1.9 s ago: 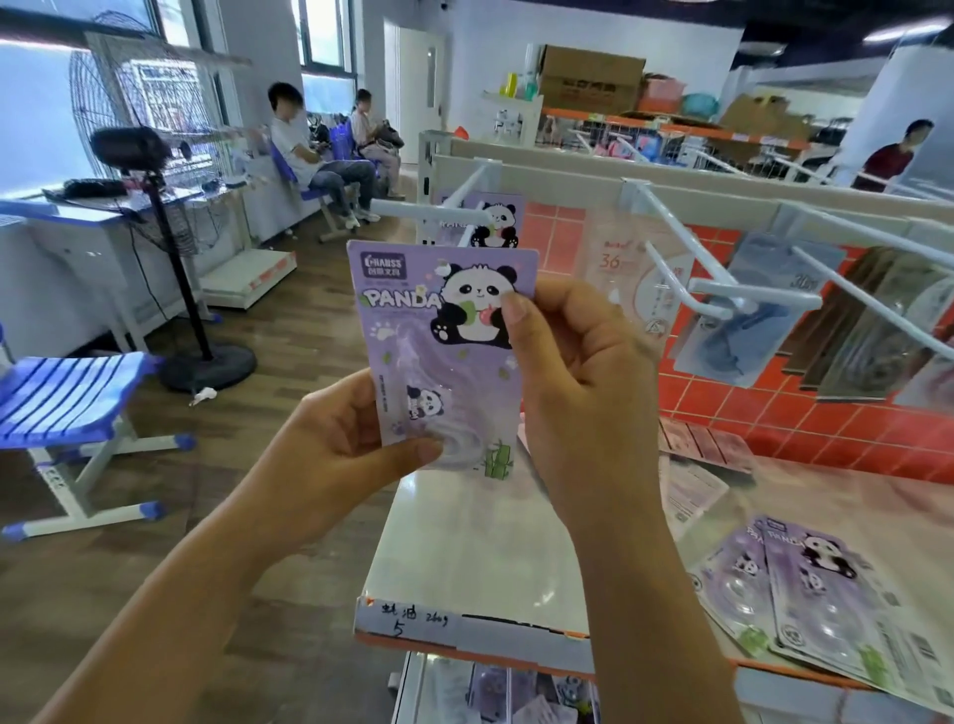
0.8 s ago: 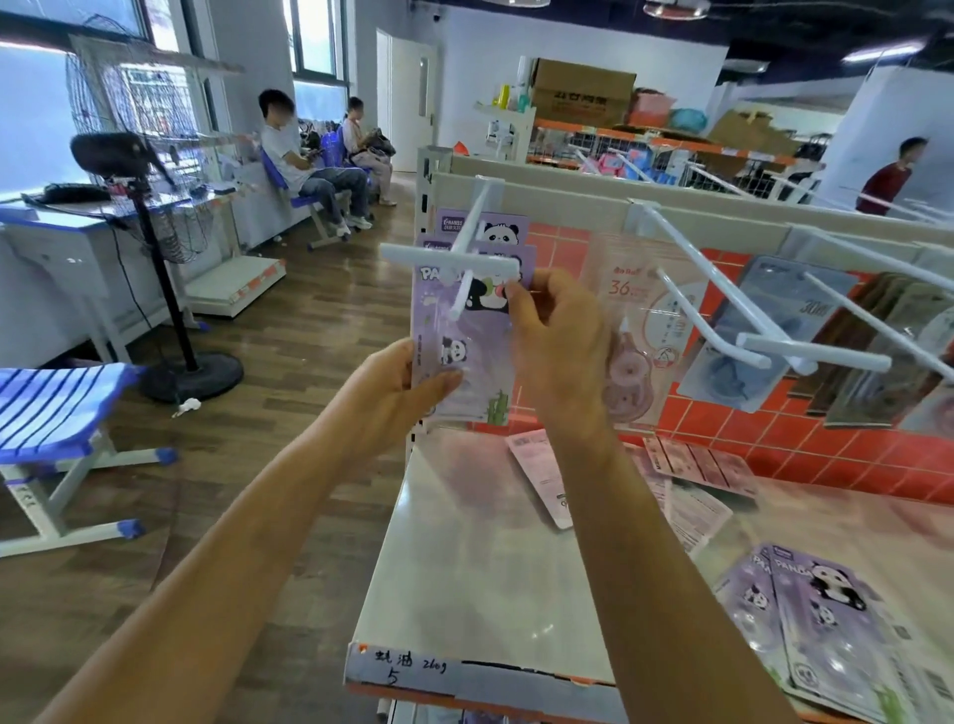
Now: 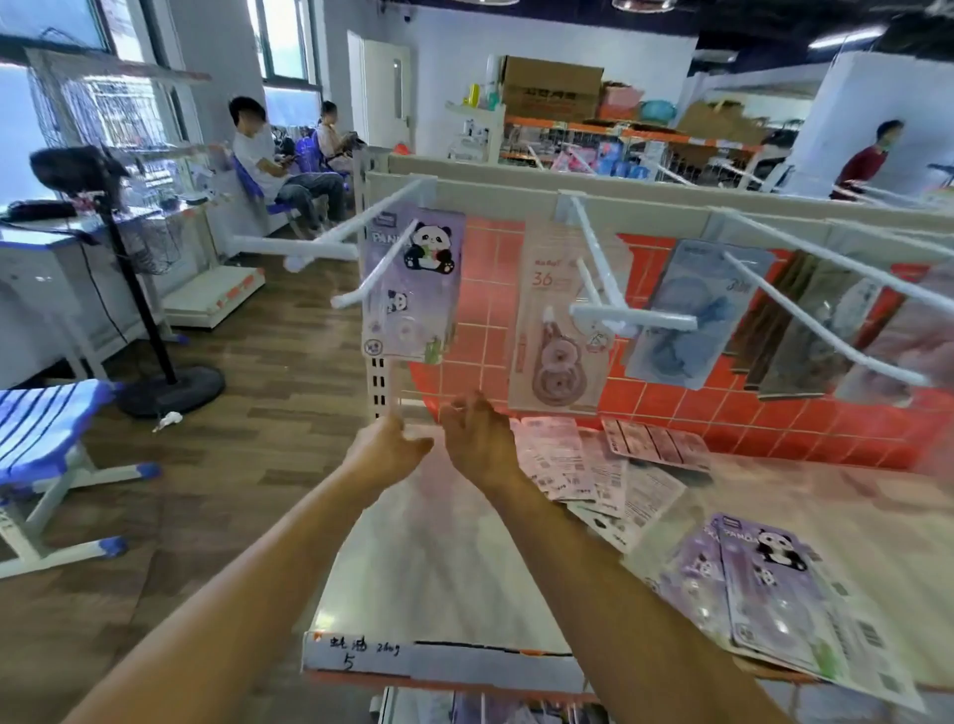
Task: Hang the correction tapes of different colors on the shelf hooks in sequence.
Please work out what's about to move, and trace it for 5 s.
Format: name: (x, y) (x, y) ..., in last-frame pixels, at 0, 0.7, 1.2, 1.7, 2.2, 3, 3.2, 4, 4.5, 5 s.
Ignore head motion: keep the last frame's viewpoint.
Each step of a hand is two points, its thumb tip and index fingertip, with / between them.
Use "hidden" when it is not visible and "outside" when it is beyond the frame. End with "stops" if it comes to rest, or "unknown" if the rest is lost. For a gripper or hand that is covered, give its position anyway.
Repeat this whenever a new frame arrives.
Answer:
purple panda correction tape pack: (772, 593) (772, 593) (788, 593) (805, 590) (840, 538) (651, 502) (605, 499) (399, 414) (352, 388) (384, 357)
left hand: (428, 437)/(419, 431) (725, 559)/(708, 534) (799, 647)/(762, 571) (816, 654)/(785, 567) (819, 575)/(765, 497) (596, 522)/(579, 548) (554, 497)/(546, 538) (342, 429)/(363, 476) (304, 413)/(335, 452) (334, 378)/(357, 414)
right hand: (449, 406)/(449, 408) (734, 507)/(718, 503) (815, 547)/(809, 543) (815, 546)/(806, 558) (867, 512)/(853, 510) (686, 470)/(680, 461) (631, 458)/(623, 450) (429, 356)/(397, 349) (387, 334)/(348, 318) (401, 300)/(380, 308)

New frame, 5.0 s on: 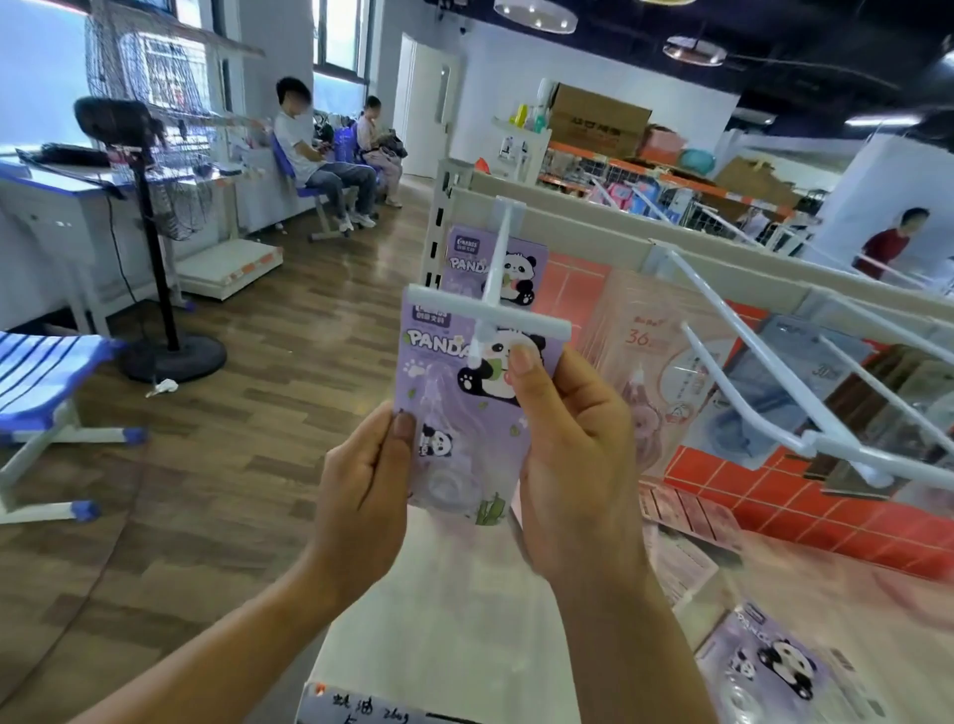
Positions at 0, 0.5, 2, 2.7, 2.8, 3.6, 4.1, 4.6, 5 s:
purple panda correction tape pack: (471, 406) (483, 321) stops
grey correction tape pack: (531, 506) (531, 506) (530, 533) (580, 603) (583, 612) (851, 637) outside outside outside
left hand: (405, 416)/(418, 457) (431, 333)/(437, 365) (531, 641)/(539, 590) (541, 639)/(545, 620) (544, 658)/(545, 636) (802, 687)/(793, 650) outside outside outside
right hand: (507, 349)/(480, 352) (511, 277)/(499, 284) (564, 601)/(550, 583) (650, 553)/(645, 554) (650, 554)/(645, 548) (932, 577)/(934, 570) outside outside outside

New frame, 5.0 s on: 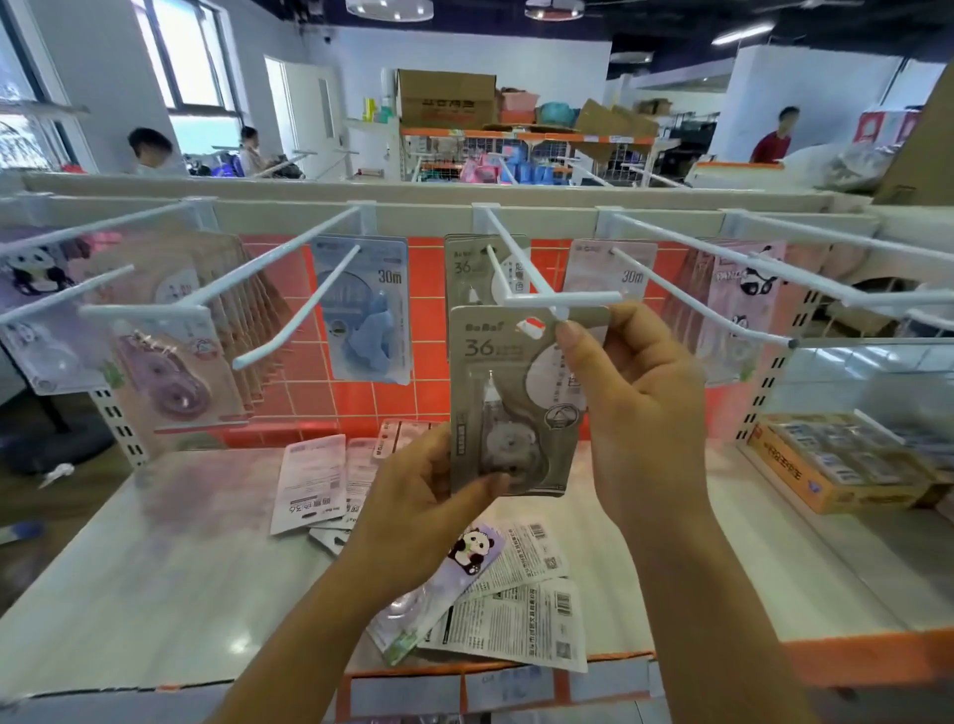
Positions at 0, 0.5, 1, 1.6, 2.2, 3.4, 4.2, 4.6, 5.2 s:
purple panda correction tape pack: (437, 593) (437, 593) (437, 593) (447, 568) (333, 528) outside outside outside (11, 313)
grey correction tape pack: (522, 400) (498, 342) (486, 311) stops

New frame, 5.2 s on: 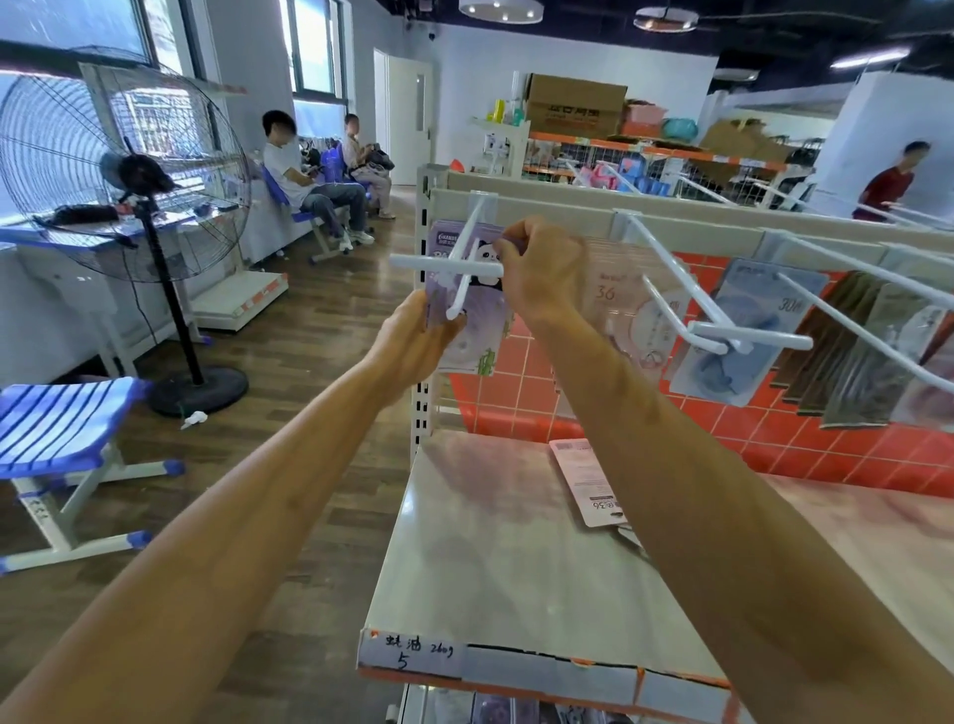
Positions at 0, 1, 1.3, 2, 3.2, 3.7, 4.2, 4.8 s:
grey correction tape pack: (589, 481) (589, 473) (595, 492) (730, 497) outside (929, 389) (897, 356) (905, 362)
left hand: (437, 326)/(447, 300) (596, 517)/(607, 485) (580, 530)/(609, 500) (729, 535)/(710, 518) outside (928, 439)/(890, 421) (905, 406)/(845, 421) (815, 631)/(772, 565)
right hand: (503, 233)/(506, 234) (590, 519)/(590, 481) (619, 531)/(612, 517) (798, 455)/(805, 457) outside outside outside (826, 620)/(793, 568)

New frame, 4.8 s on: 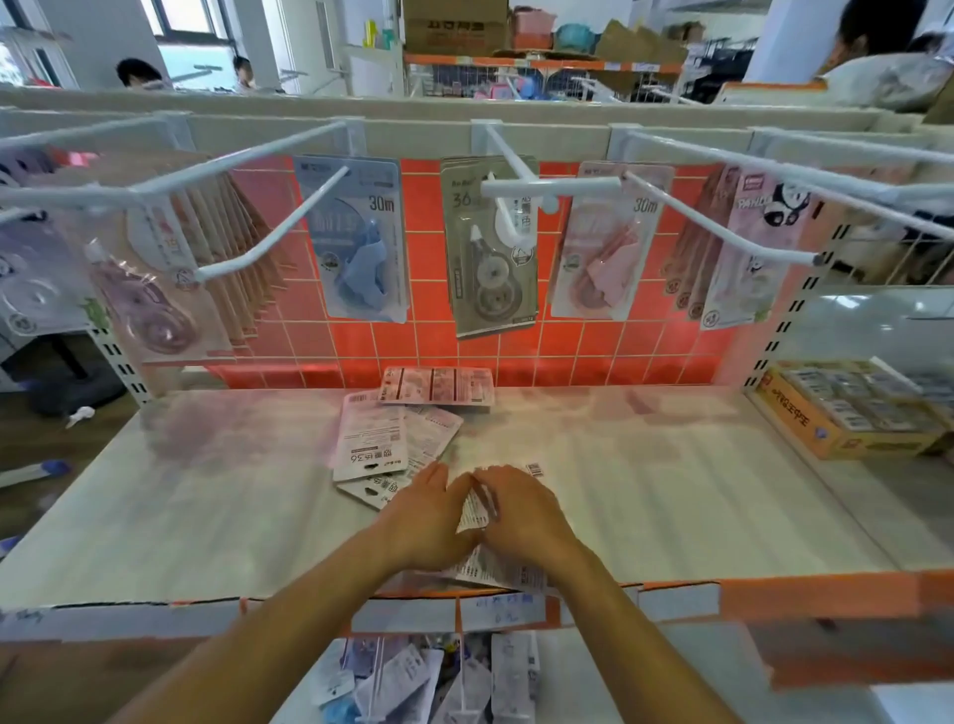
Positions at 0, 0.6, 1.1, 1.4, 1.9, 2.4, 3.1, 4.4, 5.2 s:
pink panda correction tape pack: (480, 505) (485, 475) (516, 422) (512, 421) (608, 389) (697, 416) (900, 391) (829, 265) (791, 253)
left hand: (479, 530)/(467, 475) (478, 466)/(484, 430) (508, 478)/(501, 445) (510, 478)/(501, 459) (591, 456)/(589, 439) (662, 486)/(673, 459) (815, 470)/(819, 437) (760, 326)/(719, 331) (568, 499)/(556, 446)
right hand: (477, 520)/(468, 475) (502, 472)/(486, 451) (533, 404)/(524, 416) (537, 388)/(513, 401) (648, 330)/(615, 334) (749, 351)/(706, 356) (945, 324)/(887, 325) (829, 223)/(833, 231) (645, 426)/(676, 389)

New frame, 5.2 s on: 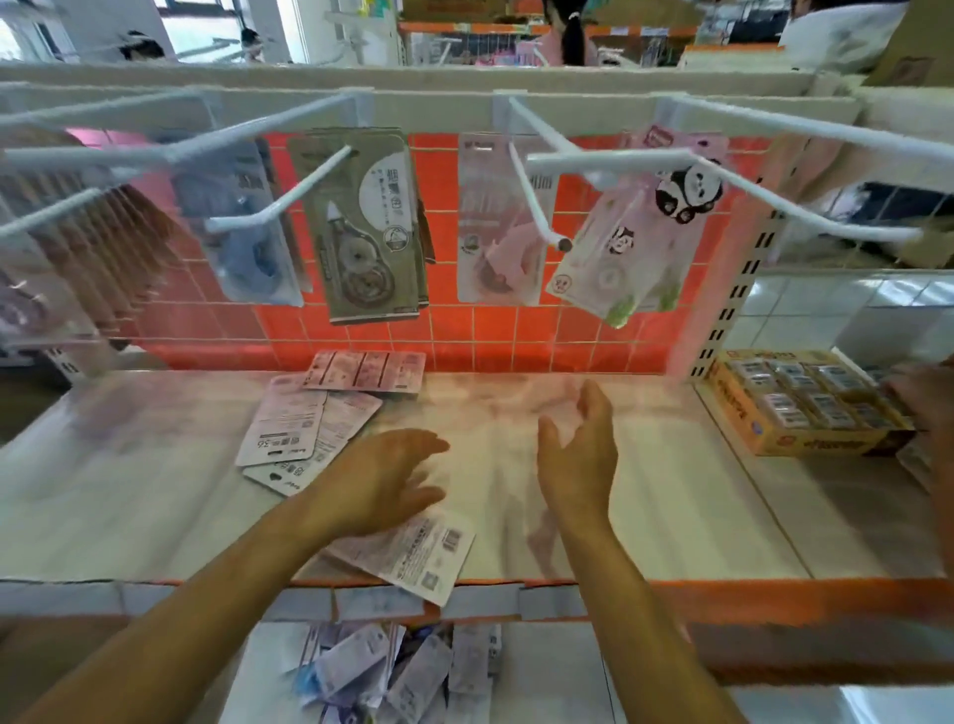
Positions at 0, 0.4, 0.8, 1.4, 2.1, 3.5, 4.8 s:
pink panda correction tape pack: (405, 549) (410, 560) (389, 533) (480, 438) (633, 403) (698, 280) (683, 245)
white-backed correction tape pack: (320, 443) (320, 443) (320, 443) (320, 443) (320, 443) (320, 443) (347, 419)
left hand: (450, 492)/(453, 436) (395, 589)/(410, 505) (392, 492)/(384, 474) (458, 498)/(466, 465) (592, 498)/(614, 449) (656, 361)/(667, 369) (366, 416)/(343, 373)
right hand: (544, 417)/(584, 379) (437, 518)/(433, 500) (417, 524)/(408, 513) (481, 455)/(472, 436) (685, 366)/(658, 363) (775, 232)/(734, 265) (390, 392)/(392, 364)

